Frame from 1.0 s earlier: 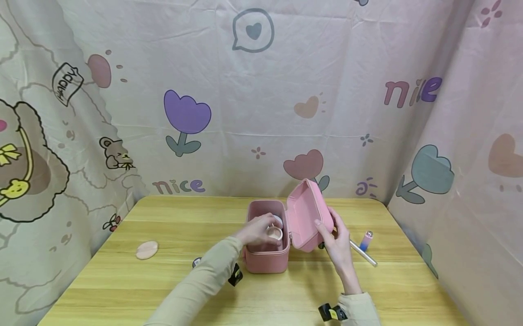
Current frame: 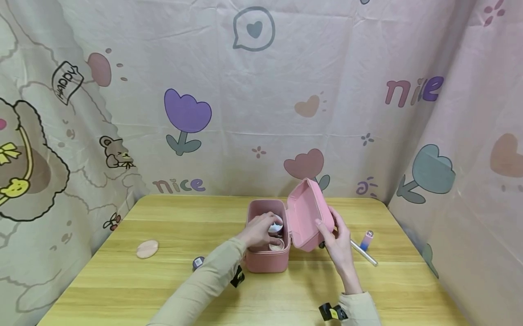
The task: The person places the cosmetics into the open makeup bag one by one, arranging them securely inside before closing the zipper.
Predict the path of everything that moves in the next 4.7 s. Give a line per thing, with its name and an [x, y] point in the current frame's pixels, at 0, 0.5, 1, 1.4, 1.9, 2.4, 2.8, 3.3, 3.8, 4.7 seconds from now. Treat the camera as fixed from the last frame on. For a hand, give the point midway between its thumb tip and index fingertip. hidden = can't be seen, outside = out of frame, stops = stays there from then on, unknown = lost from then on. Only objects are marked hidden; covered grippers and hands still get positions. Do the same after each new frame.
small dark purple jar: [199, 264] [199, 264] [199, 264] [199, 264] [199, 264] [199, 264] [199, 264] [198, 265] [201, 263] [205, 244]
left hand: [276, 236] [267, 229] [245, 228] [224, 233] [203, 242] [192, 257] [193, 267] [193, 272] [195, 268] [201, 247]

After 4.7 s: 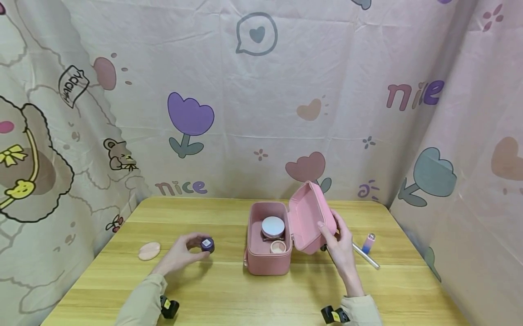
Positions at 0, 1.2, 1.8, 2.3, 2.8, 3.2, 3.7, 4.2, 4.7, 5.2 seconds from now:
small dark purple jar: [208, 245] [245, 226] [261, 225] [273, 229] [279, 232] [281, 240] [277, 242] stops
left hand: [203, 249] [242, 229] [258, 229] [269, 232] [275, 235] [275, 236] [270, 230] [262, 221] [242, 210] [218, 207]

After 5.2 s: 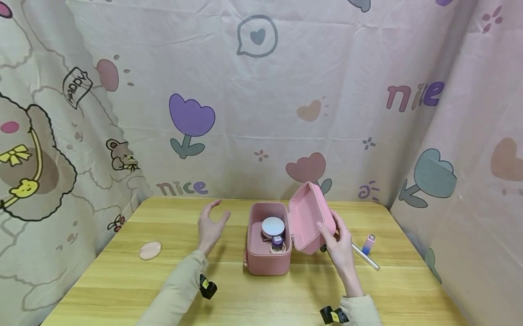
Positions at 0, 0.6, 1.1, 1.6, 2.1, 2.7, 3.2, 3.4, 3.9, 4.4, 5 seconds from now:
peach powder puff: [150, 251] [150, 251] [150, 251] [150, 251] [150, 251] [151, 248] [158, 246] [163, 242] [187, 229] [204, 220] [227, 215]
left hand: [218, 207] [181, 212] [161, 217] [141, 231] [139, 245] [143, 246] [147, 243] [153, 241] [179, 228] [199, 219] [223, 215]

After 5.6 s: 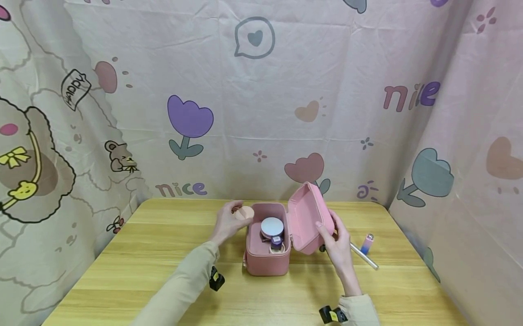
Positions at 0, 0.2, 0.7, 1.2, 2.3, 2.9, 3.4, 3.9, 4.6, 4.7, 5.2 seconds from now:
peach powder puff: [245, 213] [251, 213] [265, 213] [271, 215] [256, 222] stops
left hand: [242, 213] [249, 212] [263, 211] [269, 210] [250, 206] [246, 206] [246, 207] [245, 208] [242, 210] [241, 210] [238, 214]

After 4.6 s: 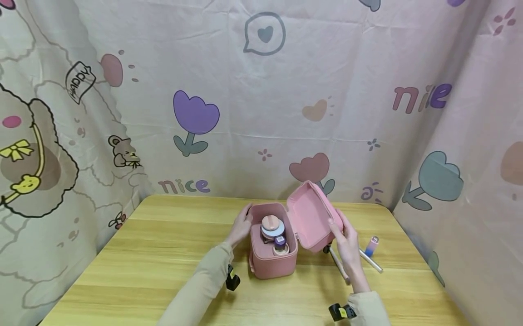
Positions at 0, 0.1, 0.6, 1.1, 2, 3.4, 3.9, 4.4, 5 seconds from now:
pink makeup bag: [287, 236] [287, 236] [286, 236] [284, 236] [281, 234] [276, 232] stops
left hand: [246, 209] [245, 210] [243, 213] [239, 217] [234, 225] [234, 230] [235, 230] [234, 225] [235, 219]
right hand: [331, 216] [331, 214] [329, 210] [327, 205] [319, 195] [317, 199] [295, 241] stops

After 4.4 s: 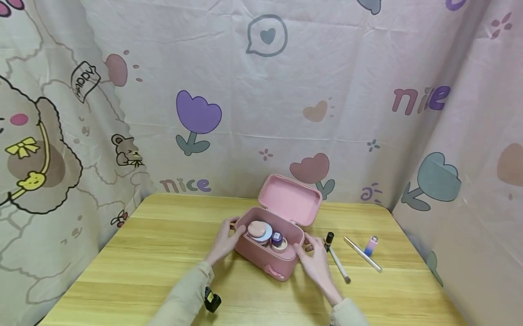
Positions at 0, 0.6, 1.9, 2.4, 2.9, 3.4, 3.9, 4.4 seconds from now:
left hand: [235, 223] [236, 218] [234, 228] [237, 231] [238, 235] [238, 235] [236, 232] [230, 217]
right hand: [296, 241] [298, 238] [300, 229] [299, 225] [298, 221] [297, 222] [298, 232] [298, 231]

